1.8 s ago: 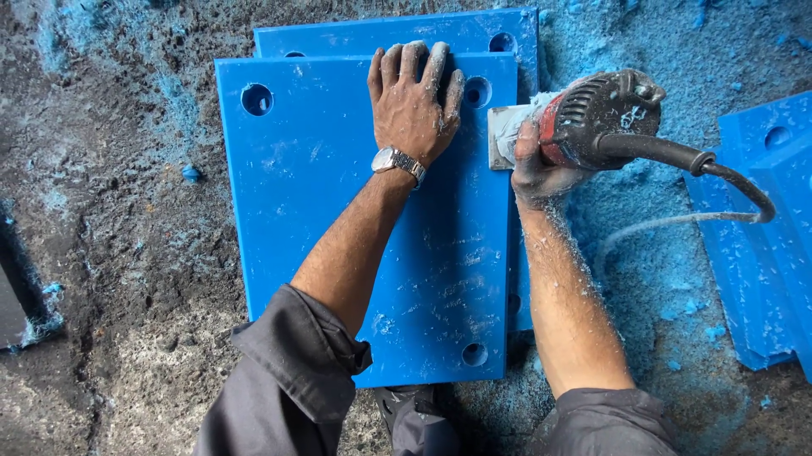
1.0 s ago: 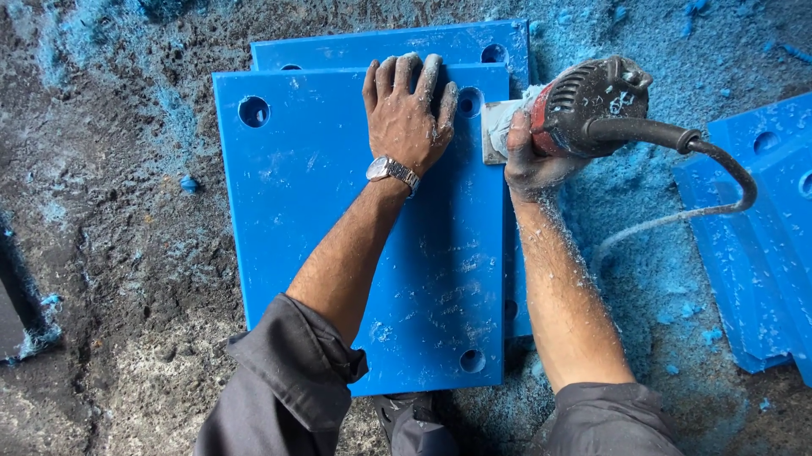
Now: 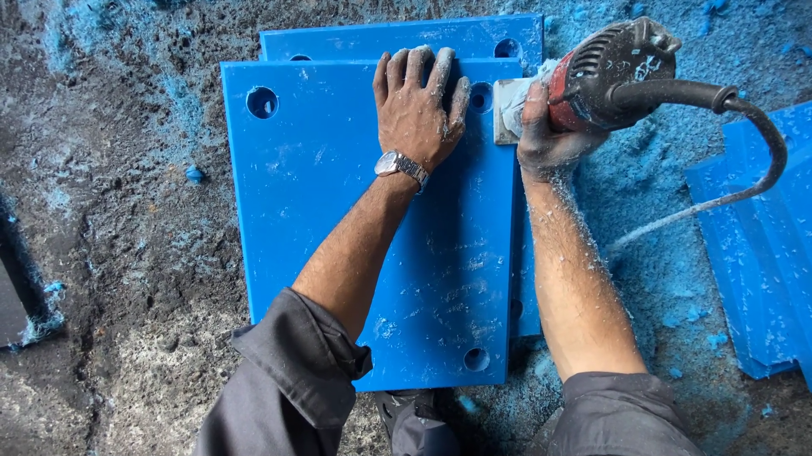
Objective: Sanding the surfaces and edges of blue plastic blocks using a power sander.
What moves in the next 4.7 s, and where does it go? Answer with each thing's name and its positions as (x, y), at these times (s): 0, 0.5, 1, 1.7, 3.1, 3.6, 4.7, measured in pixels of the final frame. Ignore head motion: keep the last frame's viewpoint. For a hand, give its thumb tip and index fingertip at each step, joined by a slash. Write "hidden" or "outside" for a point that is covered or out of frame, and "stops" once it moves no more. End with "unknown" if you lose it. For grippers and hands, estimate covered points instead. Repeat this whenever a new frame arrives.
red and black corded power sander: (584, 89) (586, 77) (590, 64) (589, 49) (588, 43) (594, 38) (659, 210)
left hand: (465, 85)/(444, 50) (466, 84)/(445, 49) (467, 84)/(446, 48) (466, 85)/(447, 48) (468, 81)/(447, 45) (468, 84)/(447, 46) (343, 212)/(310, 180)
right hand: (536, 96)/(597, 71) (537, 84)/(589, 59) (541, 72)/(596, 46) (542, 55)/(599, 28) (551, 43)/(608, 18) (549, 40)/(630, 11) (618, 223)/(673, 170)

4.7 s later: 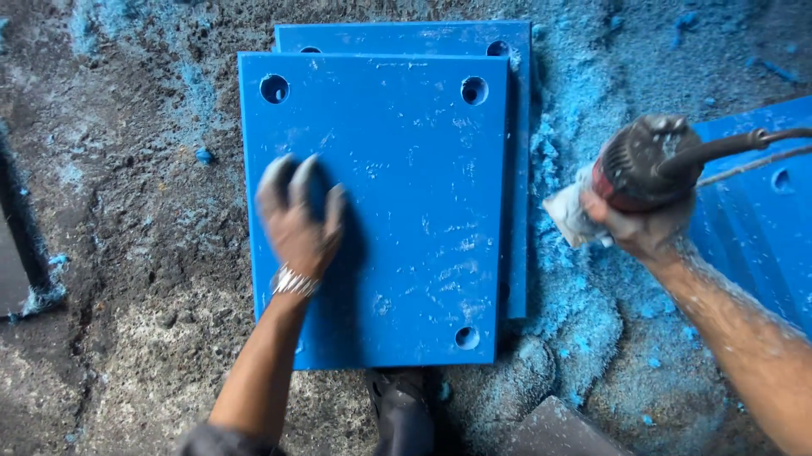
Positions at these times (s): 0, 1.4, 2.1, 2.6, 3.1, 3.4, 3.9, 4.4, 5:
red and black corded power sander: (627, 180) (633, 404) (631, 331) (602, 331) (662, 401) outside stops
blue plastic block with four holes: (374, 209) (395, 144) stops
left hand: (341, 187)/(311, 156) (601, 419)/(642, 341) (600, 305)/(648, 275) (539, 332)/(548, 270) (414, 332)/(403, 301) (440, 361)/(434, 329) outside (584, 326)/(571, 279) (494, 238)/(509, 228)
right hand: (592, 192)/(640, 145) (578, 382)/(607, 326) (580, 335)/(623, 270) (572, 342)/(590, 306) (629, 401)/(663, 393) (639, 408)/(678, 384) (485, 287)/(496, 268) (493, 316)/(493, 273) (509, 349)/(497, 291)

